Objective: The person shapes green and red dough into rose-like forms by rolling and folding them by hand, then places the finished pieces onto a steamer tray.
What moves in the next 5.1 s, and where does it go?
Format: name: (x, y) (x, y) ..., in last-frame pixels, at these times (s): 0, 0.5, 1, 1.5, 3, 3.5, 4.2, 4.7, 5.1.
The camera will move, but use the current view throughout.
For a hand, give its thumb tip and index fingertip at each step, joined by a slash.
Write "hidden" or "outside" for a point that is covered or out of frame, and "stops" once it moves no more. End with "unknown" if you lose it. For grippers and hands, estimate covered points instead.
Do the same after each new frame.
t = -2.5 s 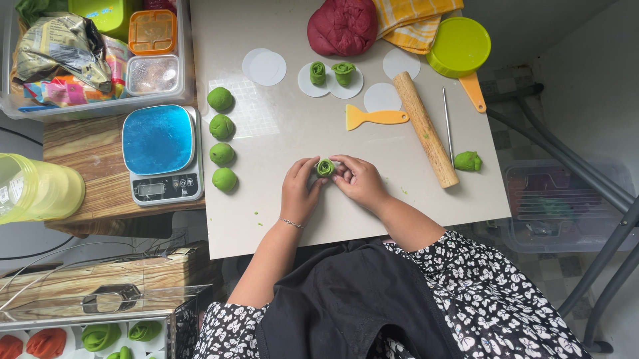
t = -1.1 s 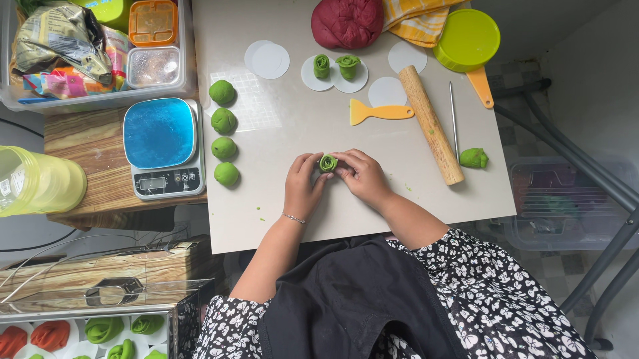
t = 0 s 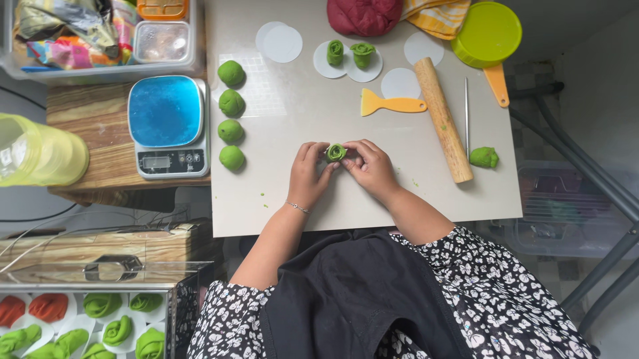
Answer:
left hand: (336, 164)/(327, 147) (318, 172)/(314, 158) (279, 206)/(277, 198) (171, 340)/(167, 333) outside outside outside outside outside
right hand: (343, 161)/(342, 147) (350, 158)/(345, 149) (353, 161)/(346, 156) (371, 160)/(372, 151) (132, 332)/(106, 333) (131, 335)/(106, 336) outside outside outside

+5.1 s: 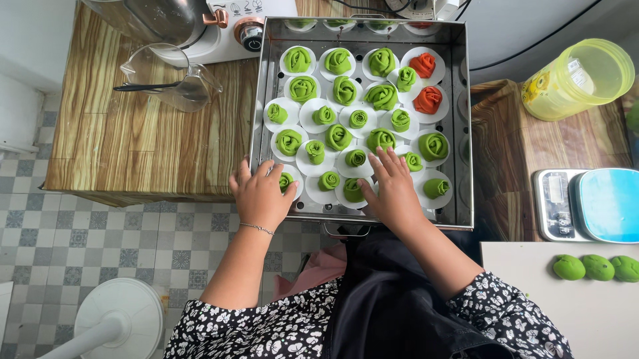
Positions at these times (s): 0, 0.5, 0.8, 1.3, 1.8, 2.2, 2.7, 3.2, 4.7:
left hand: (292, 187)/(279, 169) (334, 191)/(322, 167) (330, 196)/(327, 171) (325, 195)/(326, 172) (330, 193)/(330, 168) (336, 196)/(335, 174) (333, 195)/(330, 171) (332, 193)/(327, 170) outside
right hand: (361, 181)/(371, 156) (357, 187)/(366, 163) (356, 198)/(359, 176) (359, 198)/(360, 176) (360, 197)/(362, 178) (361, 197)/(363, 178) (359, 199)/(362, 178) (361, 198)/(363, 177) outside

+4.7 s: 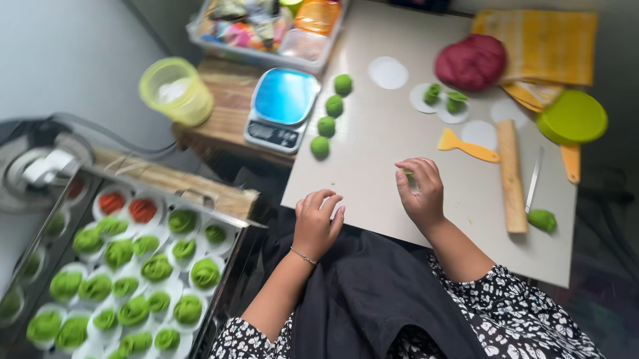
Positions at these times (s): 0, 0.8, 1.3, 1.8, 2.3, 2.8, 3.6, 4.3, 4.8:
green dough rose: (409, 177) (409, 177) (387, 163) stops
orange plastic scraper: (465, 147) (465, 147) (465, 147) (465, 147) (465, 147) (465, 147) (465, 147) (465, 147) (451, 134)
white paper circle: (479, 136) (479, 136) (479, 136) (479, 136) (479, 136) (479, 136) (479, 136) (479, 136) (467, 125)
left hand: (341, 209)/(341, 199) (394, 190)/(387, 160) (389, 175)/(389, 154) (389, 174)/(390, 155) (390, 173)/(391, 155) (392, 172)/(390, 154) (390, 174)/(391, 156) (382, 173)/(388, 155) (389, 174)/(389, 154)
right hand: (400, 170)/(397, 166) (460, 193)/(463, 183) (434, 190)/(441, 175) (432, 192)/(438, 176) (431, 192)/(437, 175) (432, 191)/(438, 174) (433, 191)/(440, 175) (394, 171)/(397, 154) (439, 150)/(453, 138)

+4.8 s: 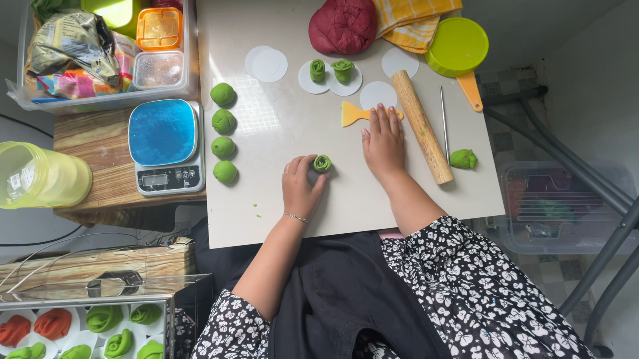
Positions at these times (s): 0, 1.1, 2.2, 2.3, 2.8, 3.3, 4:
green dough rose: (321, 163) (321, 162) (322, 165) (321, 165) (321, 164) (328, 139) (339, 126)
orange plastic scraper: (365, 114) (346, 138) (348, 170) (348, 169) (348, 169) (359, 152) (366, 132)
white paper circle: (377, 97) (336, 126) stops
left hand: (326, 175)/(317, 156) (328, 174)/(315, 154) (324, 173)/(318, 158) (323, 172)/(317, 158) (325, 171)/(318, 156) (333, 148)/(322, 132) (344, 135)/(333, 122)
right hand: (364, 131)/(373, 112) (350, 142)/(358, 133) (359, 172)/(356, 165) (360, 172)/(355, 164) (357, 172)/(353, 164) (370, 156)/(367, 146) (370, 137)/(373, 130)

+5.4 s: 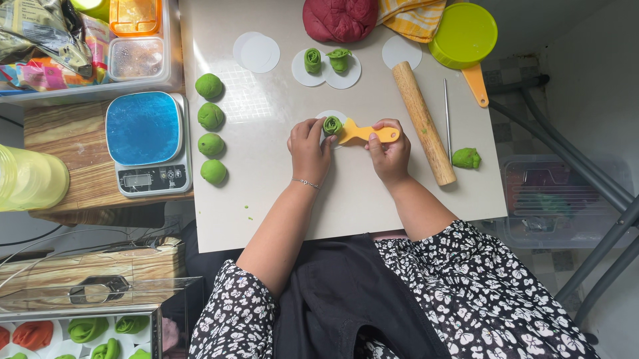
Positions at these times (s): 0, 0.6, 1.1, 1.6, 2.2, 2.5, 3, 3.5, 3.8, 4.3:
orange plastic scraper: (365, 133) (366, 132) (369, 132) (372, 131) (380, 124) (381, 123) hidden hidden hidden hidden
left hand: (333, 137)/(325, 120) (333, 138)/(325, 118) (333, 138)/(326, 124) (335, 139)/(325, 123) (328, 145)/(326, 123) (307, 129)/(309, 110) (328, 84)/(337, 72) (326, 81)/(331, 68) (329, 83)/(322, 55) (331, 83)/(320, 55)
right hand: (373, 136)/(375, 131) (374, 137)/(377, 131) (376, 136)/(377, 132) (376, 134)/(378, 130) (381, 139)/(393, 130) (381, 142)/(389, 134) (344, 60)/(354, 55) (342, 67)/(350, 61) (344, 74)/(351, 64) (345, 81)/(351, 44)

